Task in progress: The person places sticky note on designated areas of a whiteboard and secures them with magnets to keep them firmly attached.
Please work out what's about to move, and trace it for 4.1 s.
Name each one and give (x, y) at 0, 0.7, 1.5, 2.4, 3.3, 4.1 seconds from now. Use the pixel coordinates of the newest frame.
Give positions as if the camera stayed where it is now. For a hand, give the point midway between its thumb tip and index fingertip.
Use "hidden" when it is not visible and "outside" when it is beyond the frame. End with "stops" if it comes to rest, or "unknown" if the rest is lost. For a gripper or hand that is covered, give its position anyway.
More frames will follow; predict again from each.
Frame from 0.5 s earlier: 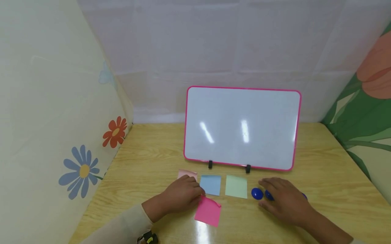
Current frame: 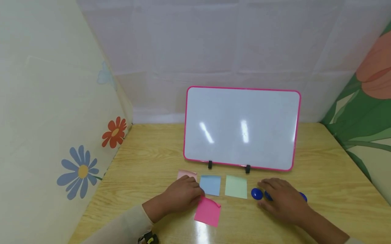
hot pink sticky note: (208, 211) (208, 211) (210, 211) (212, 205) (223, 193) (228, 180)
round blue magnet: (257, 194) (257, 194) (257, 194) (258, 194) (264, 181) (269, 172)
left hand: (195, 197) (194, 197) (193, 197) (194, 192) (205, 182) (211, 169)
right hand: (251, 193) (250, 194) (250, 195) (251, 195) (258, 182) (262, 174)

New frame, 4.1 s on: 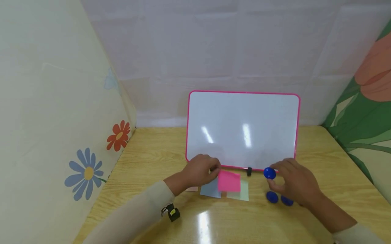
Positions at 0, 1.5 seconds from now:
hot pink sticky note: (229, 182) (236, 162)
round blue magnet: (269, 174) (271, 159)
left hand: (213, 170) (221, 152)
right hand: (263, 176) (266, 161)

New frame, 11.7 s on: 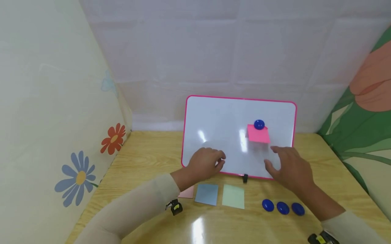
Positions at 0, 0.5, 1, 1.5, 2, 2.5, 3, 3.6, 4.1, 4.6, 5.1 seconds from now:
light green sticky note: (233, 197) (233, 197) (233, 197) (233, 197) (233, 197) (233, 197) (233, 197) (233, 197) (232, 197) (232, 193) (232, 185)
round blue magnet: (268, 205) (268, 205) (268, 205) (268, 205) (268, 205) (267, 205) (267, 205) (267, 204) (266, 203) (265, 195) (265, 186)
left hand: (218, 161) (216, 173) (216, 180) (216, 183) (217, 184) (217, 185) (217, 185) (216, 185) (214, 184) (218, 180) (216, 173)
right hand: (263, 156) (265, 165) (264, 173) (259, 184) (257, 194) (258, 203) (260, 207) (260, 207) (259, 205) (258, 197) (258, 187)

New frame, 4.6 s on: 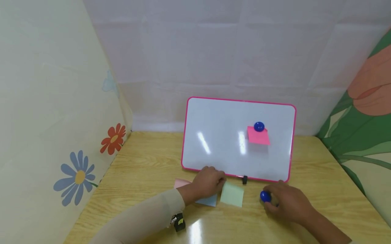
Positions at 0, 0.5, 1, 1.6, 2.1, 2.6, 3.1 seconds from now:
light green sticky note: (232, 195) (232, 186) (228, 177) (226, 168) (224, 161) (225, 155) (226, 150)
round blue magnet: (265, 197) (265, 187) (266, 176) (265, 165) (261, 158) (258, 151) (255, 145)
left hand: (218, 181) (216, 174) (214, 167) (211, 157) (209, 151) (210, 145) (211, 140)
right hand: (258, 199) (258, 188) (260, 178) (258, 168) (255, 160) (253, 154) (250, 149)

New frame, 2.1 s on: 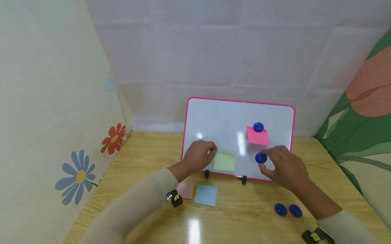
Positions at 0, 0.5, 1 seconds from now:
light green sticky note: (224, 161) (225, 155) (226, 150)
round blue magnet: (261, 158) (258, 151) (255, 145)
left hand: (209, 151) (210, 145) (211, 140)
right hand: (255, 160) (252, 154) (249, 149)

